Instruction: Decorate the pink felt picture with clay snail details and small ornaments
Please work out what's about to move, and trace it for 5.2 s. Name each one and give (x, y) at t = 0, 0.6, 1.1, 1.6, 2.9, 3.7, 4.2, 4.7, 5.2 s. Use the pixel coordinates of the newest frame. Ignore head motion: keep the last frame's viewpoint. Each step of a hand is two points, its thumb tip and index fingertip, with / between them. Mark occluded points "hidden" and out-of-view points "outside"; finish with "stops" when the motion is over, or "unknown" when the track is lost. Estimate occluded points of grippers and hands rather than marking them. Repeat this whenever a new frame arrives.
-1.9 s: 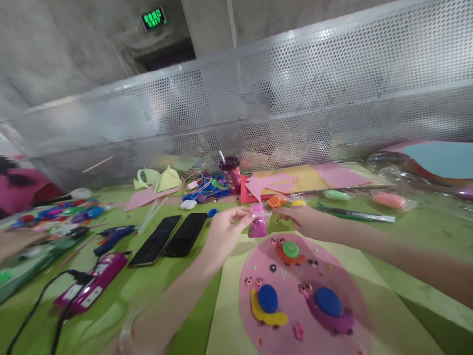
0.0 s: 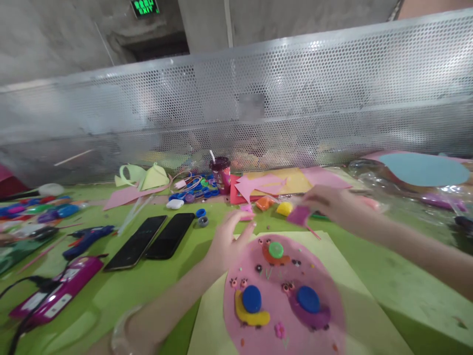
small bag of purple clay: (299, 215) (267, 253) (274, 260) (306, 197) (335, 196) stops
left hand: (251, 224)/(256, 219) (260, 239)/(266, 245) (270, 250)/(276, 257) (257, 231)/(263, 226) (253, 227)/(258, 225) (259, 233)/(261, 236) (256, 233)/(258, 236) (257, 233)/(255, 234) (258, 232)/(259, 229)
right hand: (308, 199)/(308, 205) (286, 241)/(285, 245) (291, 251)/(282, 251) (325, 185)/(322, 188) (265, 224)/(264, 228) (266, 232)/(259, 235) (266, 233)/(265, 234) stops

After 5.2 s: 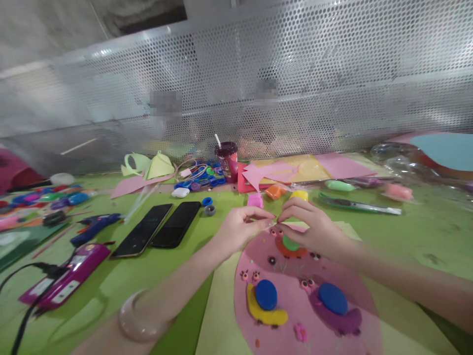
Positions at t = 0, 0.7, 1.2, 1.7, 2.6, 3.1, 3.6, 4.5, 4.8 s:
left hand: (273, 222)/(274, 219) (272, 221)/(273, 222) (262, 208)/(262, 214) (256, 203)/(257, 210) stops
right hand: (282, 223)/(280, 226) (284, 225)/(282, 228) (268, 234)/(265, 237) (259, 251)/(261, 252) (287, 251)/(264, 258) (282, 244)/(261, 252) (275, 249)/(261, 250) (283, 251)/(261, 253) (285, 252)/(265, 252)

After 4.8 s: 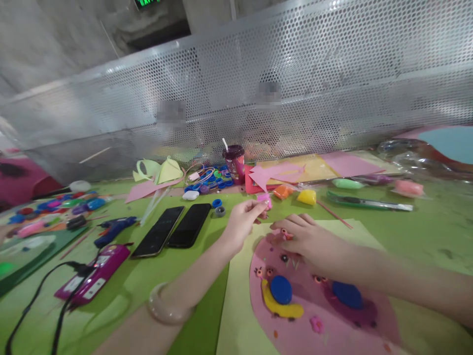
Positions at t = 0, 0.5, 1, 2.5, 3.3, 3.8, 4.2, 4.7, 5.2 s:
left hand: (267, 203)/(267, 210) (268, 204)/(268, 211) (287, 215)/(286, 228) (262, 197)/(268, 213) (262, 200)/(266, 213) (264, 201)/(269, 216) (264, 203)/(269, 217) (265, 205)/(270, 218) (268, 205)/(272, 220)
right hand: (296, 250)/(276, 250) (299, 251)/(275, 248) (293, 220)/(283, 219) (316, 229)/(315, 232) (317, 231)/(306, 233) (330, 225)/(308, 231) (326, 226)/(308, 231) (329, 229)/(310, 234) (329, 231)/(308, 233)

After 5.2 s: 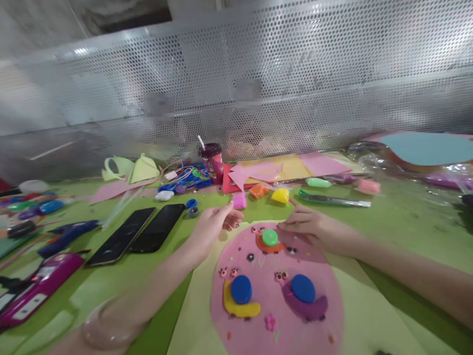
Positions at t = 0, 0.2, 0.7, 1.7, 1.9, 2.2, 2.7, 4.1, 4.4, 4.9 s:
right hand: (294, 228)/(277, 230) (294, 229)/(278, 233) (295, 226)/(279, 232) (297, 226)/(281, 233) (298, 225)/(279, 231) (298, 225)/(279, 230) (297, 226)/(280, 230) (281, 224)/(283, 224) (282, 226)/(283, 227) (282, 230)/(282, 229)

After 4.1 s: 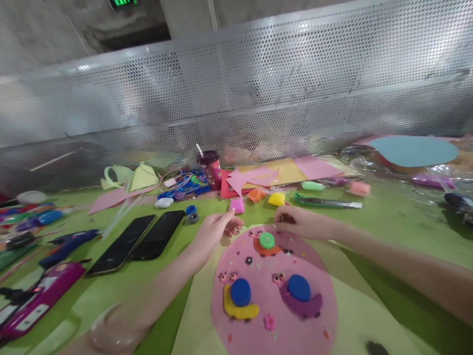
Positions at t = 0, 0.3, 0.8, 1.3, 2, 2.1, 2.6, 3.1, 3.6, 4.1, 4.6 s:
right hand: (277, 226)/(279, 227) (278, 229)/(279, 229) (278, 232)/(278, 231) (283, 217)/(283, 228) (284, 227)/(280, 236) (285, 227)/(280, 236) (287, 229)/(280, 236) (291, 226)/(282, 235) (292, 233)/(282, 240) (294, 234)/(285, 243) (296, 236)/(289, 246)

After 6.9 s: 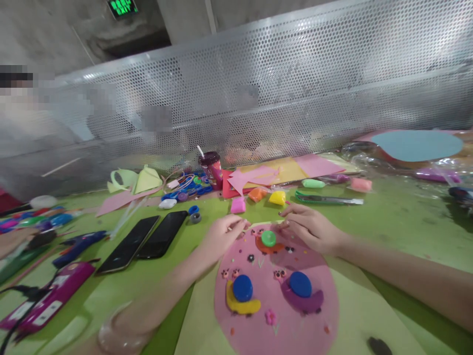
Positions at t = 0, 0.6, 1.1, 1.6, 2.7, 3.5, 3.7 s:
left hand: (246, 220)/(250, 228) (237, 230)/(253, 232) (238, 231)/(254, 232) (240, 233)/(254, 235) (240, 232)/(258, 227) (241, 235)/(261, 231) (241, 234)/(260, 231)

